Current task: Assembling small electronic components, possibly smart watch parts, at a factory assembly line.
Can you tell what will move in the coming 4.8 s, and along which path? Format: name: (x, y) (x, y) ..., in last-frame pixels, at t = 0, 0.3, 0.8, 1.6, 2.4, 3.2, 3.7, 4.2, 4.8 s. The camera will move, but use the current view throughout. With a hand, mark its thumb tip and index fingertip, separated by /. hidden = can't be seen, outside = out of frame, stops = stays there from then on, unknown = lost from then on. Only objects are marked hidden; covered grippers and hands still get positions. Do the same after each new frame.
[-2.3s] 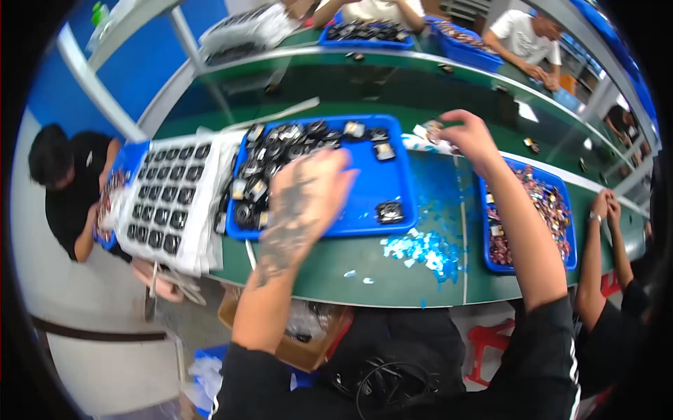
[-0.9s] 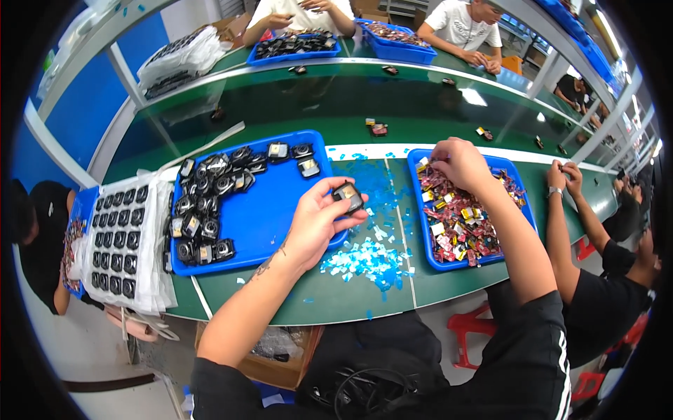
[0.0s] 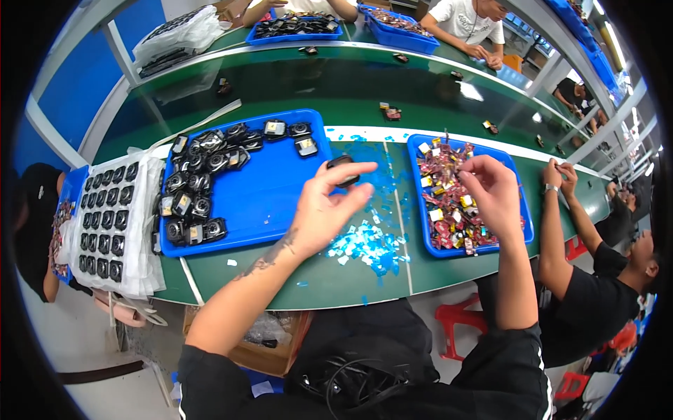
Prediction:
black watch case: (342, 170) (363, 193) (364, 205) (358, 194) (376, 192) (377, 190) (374, 197) (380, 205) (379, 207)
red circuit board with battery: (463, 174) (395, 219) (390, 230) (385, 219) (376, 217) (383, 215) (390, 222) (394, 210) (390, 206)
left hand: (368, 192)/(370, 164) (390, 230)/(388, 215) (381, 230)/(382, 218) (382, 217)/(379, 210) (374, 211)/(383, 176) (368, 204)/(374, 164) (375, 220)/(386, 204) (386, 224)/(388, 213) (380, 222)/(379, 193)
right hand: (463, 175)/(463, 173) (406, 214)/(404, 204) (399, 219)/(398, 222) (395, 205)/(390, 196) (386, 206)/(387, 197) (399, 207)/(413, 190) (404, 220)/(405, 211) (395, 220)/(407, 201) (390, 219)/(404, 193)

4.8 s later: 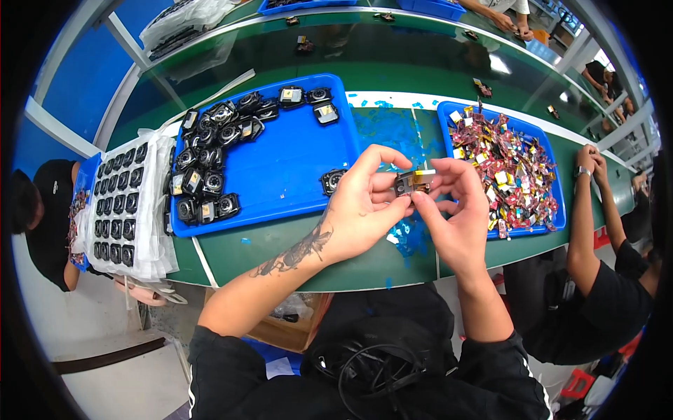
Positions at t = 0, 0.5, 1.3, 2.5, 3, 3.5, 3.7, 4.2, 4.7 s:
black watch case: (408, 184) (399, 69) (432, 73) stops
red circuit board with battery: (422, 183) (398, 61) (435, 71) stops
black watch case: (326, 113) (326, 113) (338, 146) (390, 162) (383, 165) (390, 172) (383, 168) (389, 172) (398, 165)
red circuit board with battery: hidden hidden hidden (411, 215) (408, 208) (409, 220) (405, 210) (412, 210) (404, 189)
left hand: (408, 199)/(408, 166) (324, 135)/(325, 100) (329, 148)/(334, 136) (408, 198)/(414, 187) (406, 199)/(404, 192) (406, 210)/(409, 201) (403, 202)/(405, 194) (407, 194)/(410, 195) (392, 180)/(400, 134)
right hand: (419, 195)/(435, 167) (402, 76)/(410, 65) (363, 158)/(367, 147) (432, 195)/(426, 172) (418, 186)/(421, 162) (417, 186)/(423, 187) (422, 185)/(428, 183) (417, 190)/(412, 177) (411, 178)/(412, 167)

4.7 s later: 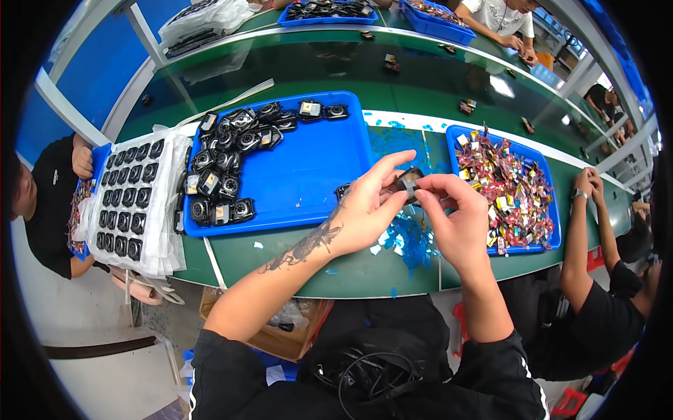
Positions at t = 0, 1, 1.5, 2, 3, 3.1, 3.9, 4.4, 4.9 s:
black watch case: (411, 183) (426, 184) (446, 188) (439, 189) (437, 195) (440, 196) (445, 201) (449, 202) (420, 103)
red circuit board with battery: (414, 205) (426, 209) (440, 215) (432, 215) (453, 209) (453, 210) (455, 209) (453, 214) (427, 111)
left hand: (403, 196)/(413, 154) (406, 204)/(419, 172) (415, 204)/(426, 173) (408, 205)/(424, 181) (408, 209)/(422, 199) (408, 211)/(421, 201) (422, 218)/(431, 202) (421, 221)/(436, 200) (343, 148)/(341, 109)
right hand: (421, 195)/(422, 185) (419, 194)/(424, 191) (422, 199)/(428, 192) (423, 203)/(425, 196) (445, 214)/(449, 200) (445, 213)/(445, 201) (439, 216)/(456, 197) (436, 215)/(454, 194) (428, 114)/(433, 99)

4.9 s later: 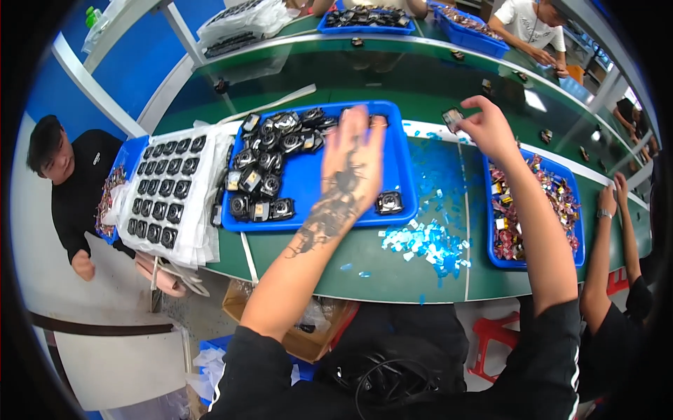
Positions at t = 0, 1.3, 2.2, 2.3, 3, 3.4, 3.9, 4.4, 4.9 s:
black watch case: (453, 120) (495, 120) stops
red circuit board with battery: (460, 127) (492, 116) stops
black watch case: hidden hidden (411, 191) (410, 197) (460, 198) (442, 210) (431, 229) (412, 248) (413, 252)
black watch bezel frame: hidden hidden (407, 191) (408, 197) (388, 190) (384, 194) (404, 226) (408, 246) (410, 250)
left hand: (378, 158)/(378, 120) (323, 169)/(313, 153) (416, 182)/(423, 177) (419, 187)/(430, 183) (385, 166)/(433, 170) (378, 173)/(416, 152) (405, 229)/(436, 184) (388, 246)/(440, 197) (396, 257)/(442, 209)
right hand: (458, 128)/(464, 113) (495, 179)/(493, 171) (537, 191)/(535, 180) (518, 207)/(517, 190) (472, 187)/(463, 183) (450, 210)/(444, 183) (438, 232)/(434, 222) (420, 249)/(422, 239) (422, 252)/(425, 243)

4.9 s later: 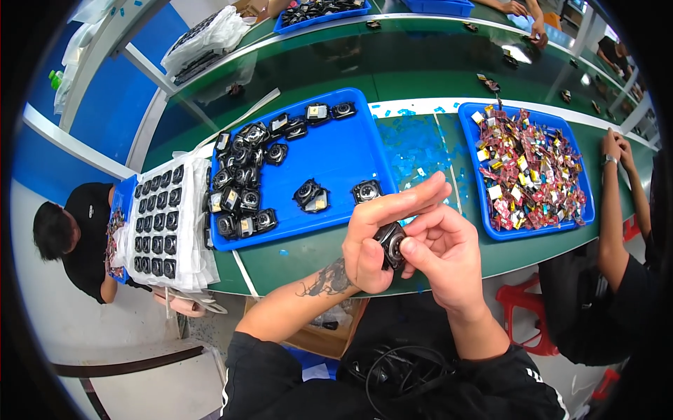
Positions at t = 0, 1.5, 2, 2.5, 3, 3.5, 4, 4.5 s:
black watch case: (392, 246) (445, 208) (441, 222) (455, 234) (461, 234) (440, 217) (414, 200) (421, 188)
black watch bezel frame: (388, 244) (446, 204) (441, 224) (455, 229) (461, 234) (440, 217) (414, 198) (421, 186)
red circuit board with battery: hidden hidden hidden hidden hidden hidden (547, 160) (459, 217)
left hand: (366, 256)/(414, 194) (435, 204)/(443, 198) (432, 199)/(438, 225) (441, 235)/(434, 232) (440, 233)/(445, 224) (424, 197)/(440, 219) (425, 195)/(426, 189) (453, 228)/(449, 210)
right hand: (405, 242)/(409, 231) (441, 219)/(445, 193) (444, 236)/(445, 210) (451, 250)/(467, 209) (456, 247)/(467, 221) (463, 247)/(474, 218) (550, 155)/(550, 158) (462, 207)/(458, 208)

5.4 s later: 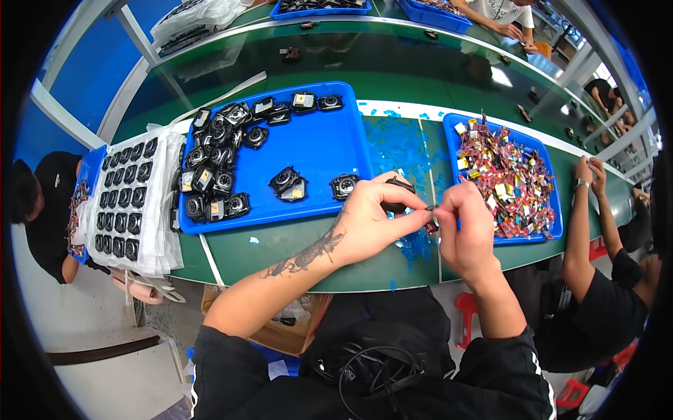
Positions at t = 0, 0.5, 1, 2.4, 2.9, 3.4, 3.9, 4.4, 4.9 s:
black watch case: (399, 190) (405, 197) (407, 200) (409, 203) (409, 203) (407, 203) (411, 207) (401, 197) (392, 186)
black watch bezel frame: (399, 187) (405, 194) (407, 197) (409, 200) (409, 200) (407, 201) (411, 204) (401, 195) (392, 186)
red circuit board with battery: (431, 223) (433, 229) (434, 231) (435, 229) (435, 232) (436, 231) (436, 234) (433, 232) (457, 225)
left hand: (425, 220)/(422, 213) (422, 224)/(426, 217) (425, 229)/(428, 221) (425, 229)/(428, 219) (425, 232)/(429, 222) (423, 231)/(427, 220) (425, 234)/(428, 225) (425, 224)/(425, 220) (397, 194)/(398, 160)
right hand: (435, 204)/(445, 202) (437, 210)/(444, 210) (437, 217)/(446, 183) (440, 213)/(447, 209) (442, 219)/(453, 201) (448, 215)/(448, 197) (441, 219)/(447, 213) (446, 210)/(440, 193) (461, 202)/(452, 193)

